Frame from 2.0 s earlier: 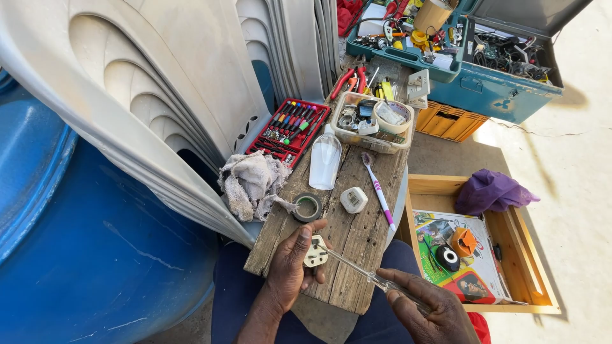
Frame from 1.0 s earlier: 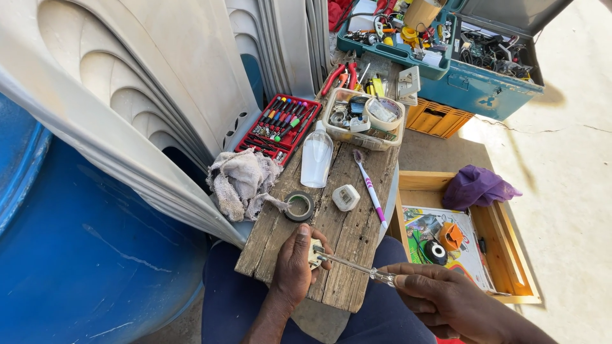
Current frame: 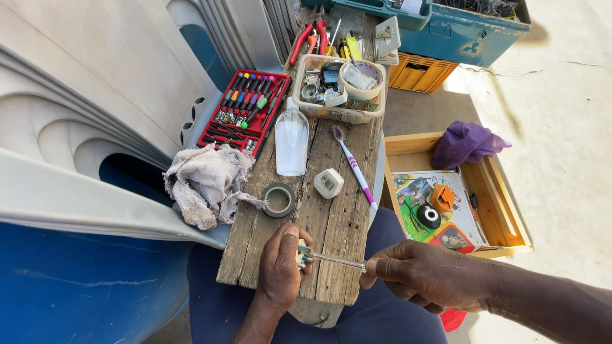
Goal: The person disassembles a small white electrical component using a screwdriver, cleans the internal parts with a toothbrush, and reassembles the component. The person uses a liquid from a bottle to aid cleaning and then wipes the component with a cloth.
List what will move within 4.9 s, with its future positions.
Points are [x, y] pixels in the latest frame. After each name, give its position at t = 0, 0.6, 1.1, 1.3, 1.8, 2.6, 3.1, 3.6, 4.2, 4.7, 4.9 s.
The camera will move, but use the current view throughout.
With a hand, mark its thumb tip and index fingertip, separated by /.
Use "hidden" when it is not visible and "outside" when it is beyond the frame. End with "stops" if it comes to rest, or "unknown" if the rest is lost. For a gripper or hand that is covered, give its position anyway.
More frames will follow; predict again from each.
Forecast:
white three-pin plug: [302, 254] [301, 255] [302, 254] [305, 252] [306, 254] [293, 244] [285, 251] [285, 249] [235, 256] [253, 244] [264, 240]
clear-handled screwdriver: [361, 266] [363, 265] [365, 265] [366, 268] [364, 255] [358, 258] [348, 277] [354, 262] [238, 193] [296, 213] [292, 233]
left hand: [293, 229]/[311, 247] [292, 230]/[308, 247] [297, 229]/[311, 245] [299, 226]/[315, 242] [296, 228]/[314, 244] [280, 217]/[302, 229] [252, 218]/[302, 236] [251, 216]/[293, 232] [184, 238]/[235, 234] [208, 221]/[253, 223] [219, 217]/[266, 220]
right hand: [366, 262]/[367, 289] [362, 271]/[383, 283] [362, 270]/[365, 265] [366, 258]/[367, 294] [361, 255]/[374, 285] [353, 269]/[379, 275] [363, 293]/[348, 268] [368, 268]/[357, 261] [248, 198]/[253, 206] [304, 235]/[306, 207] [312, 224]/[308, 206]

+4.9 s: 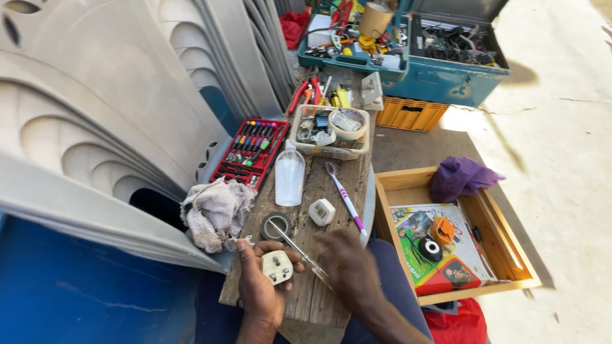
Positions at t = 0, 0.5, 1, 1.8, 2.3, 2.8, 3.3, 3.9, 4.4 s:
purple and white toothbrush: [346, 199] [353, 204] [327, 271] [323, 272] [318, 267] [310, 272] [346, 258] [315, 269] [316, 268]
left hand: [238, 245]/[278, 249] [239, 245]/[281, 252] [238, 242]/[282, 251] [242, 246]/[284, 254] [246, 243]/[286, 253] [245, 242]/[283, 256] [236, 241]/[284, 254] [241, 242]/[288, 256] [234, 246]/[280, 256]
right hand: [319, 252]/[316, 236] [366, 218]/[361, 218] [339, 271]/[340, 275] [333, 270]/[337, 279] [329, 265]/[335, 266] [321, 270]/[330, 275] [360, 262]/[361, 270] [326, 268]/[334, 273] [327, 269]/[335, 273]

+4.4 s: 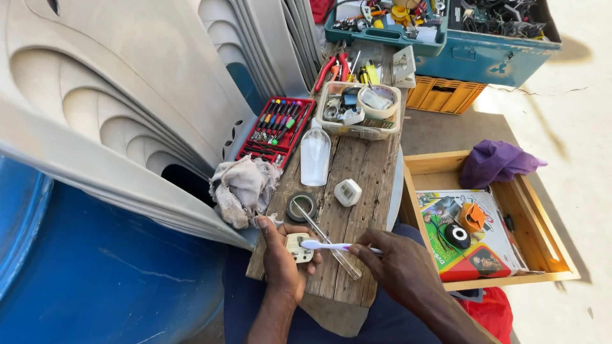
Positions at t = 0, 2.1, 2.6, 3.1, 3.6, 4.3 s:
white three-pin plug: [299, 247] hidden [303, 253] [317, 267] [321, 269] [331, 264]
purple and white toothbrush: [341, 247] [361, 235] stops
yellow-handled screwdriver: [352, 73] [406, 42] [374, 292] [356, 290] [358, 288] [366, 275]
right hand: [352, 248]/[360, 252] [417, 34]/[408, 43] [376, 306]/[347, 288] [359, 286]/[341, 298] [360, 285]/[342, 297] [367, 265]/[357, 288]

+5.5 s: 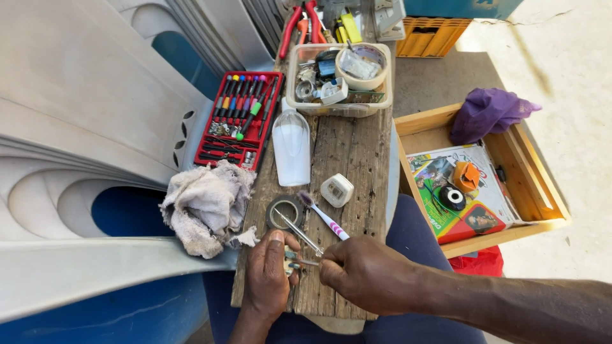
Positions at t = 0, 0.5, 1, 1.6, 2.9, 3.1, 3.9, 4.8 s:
white three-pin plug: [290, 261] [288, 263] [295, 244] [284, 242] [281, 241] stops
yellow-handled screwdriver: [321, 266] [315, 263] [332, 254] [327, 248] [329, 235] [316, 236] [318, 233] [307, 241]
left hand: [279, 231]/[300, 247] [279, 230]/[299, 247] [279, 219]/[302, 233] [268, 216]/[294, 228] [261, 214]/[288, 224] [255, 212]/[284, 220] [262, 212]/[288, 222] [261, 212]/[287, 220]
right hand: [321, 265]/[344, 282] [336, 271]/[334, 261] [327, 250]/[324, 278] [330, 257]/[308, 246] [313, 242]/[315, 230] [317, 226]/[334, 230] [328, 236]/[313, 217] [309, 249]/[289, 230]

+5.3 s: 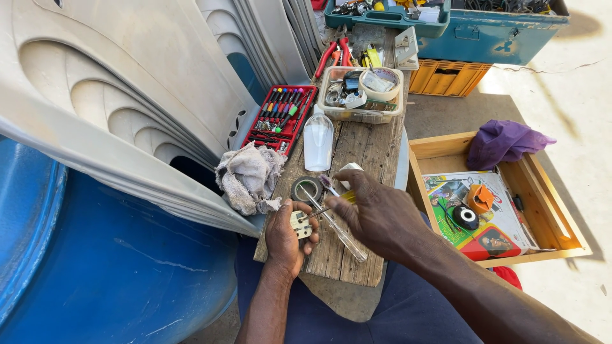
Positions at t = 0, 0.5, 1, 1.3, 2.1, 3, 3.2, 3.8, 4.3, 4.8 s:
yellow-handled screwdriver: [337, 204] [332, 202] [331, 207] [332, 209] [323, 205] [322, 204] [321, 201] [323, 193] [321, 205] [316, 211]
left hand: [288, 201]/[308, 211] [289, 204]/[308, 206] [282, 204]/[302, 205] [281, 205]/[296, 209] [276, 200]/[295, 210] stops
right hand: [333, 198]/[337, 183] [333, 202]/[326, 187] [334, 195]/[338, 197] [333, 205]/[335, 186] [325, 209]/[318, 200] [317, 207]/[322, 199] [314, 209]/[315, 195] [318, 200]/[330, 178] [325, 210]/[314, 202] [322, 215]/[309, 207]

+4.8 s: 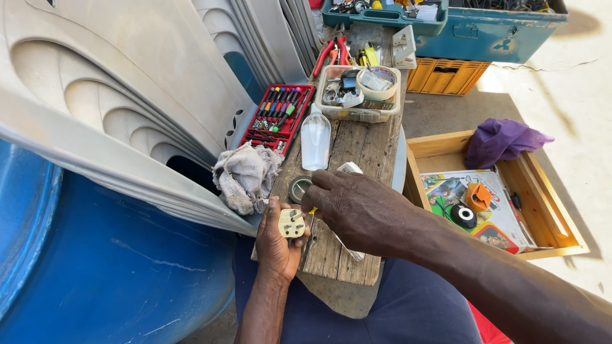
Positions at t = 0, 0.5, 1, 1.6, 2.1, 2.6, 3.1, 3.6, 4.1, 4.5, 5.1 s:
white three-pin plug: [292, 224] [290, 221] [290, 220] [289, 221] [287, 222] [286, 220] [300, 225] [306, 228] [327, 222] [326, 218] [332, 216]
yellow-handled screwdriver: [313, 210] [311, 207] [312, 199] [311, 202] [316, 199] [313, 203] [311, 211] [318, 210] [330, 202] stops
left hand: [273, 200]/[288, 209] [269, 201]/[285, 208] [272, 200]/[289, 208] [270, 198]/[286, 208] [270, 198]/[285, 208] [264, 199]/[283, 205] [272, 205]/[299, 208] [283, 205]/[313, 212] [305, 210]/[315, 209] [310, 215]/[316, 211] [274, 213]/[317, 210]
right hand: [320, 214]/[306, 206] [315, 213]/[302, 201] [309, 208]/[298, 197] [307, 199]/[314, 185] [301, 202]/[315, 185] [314, 206]/[311, 194] [307, 233]/[304, 198] [313, 222]/[313, 230] [329, 221]/[318, 204] [327, 224]/[318, 218] [336, 220]/[326, 217]

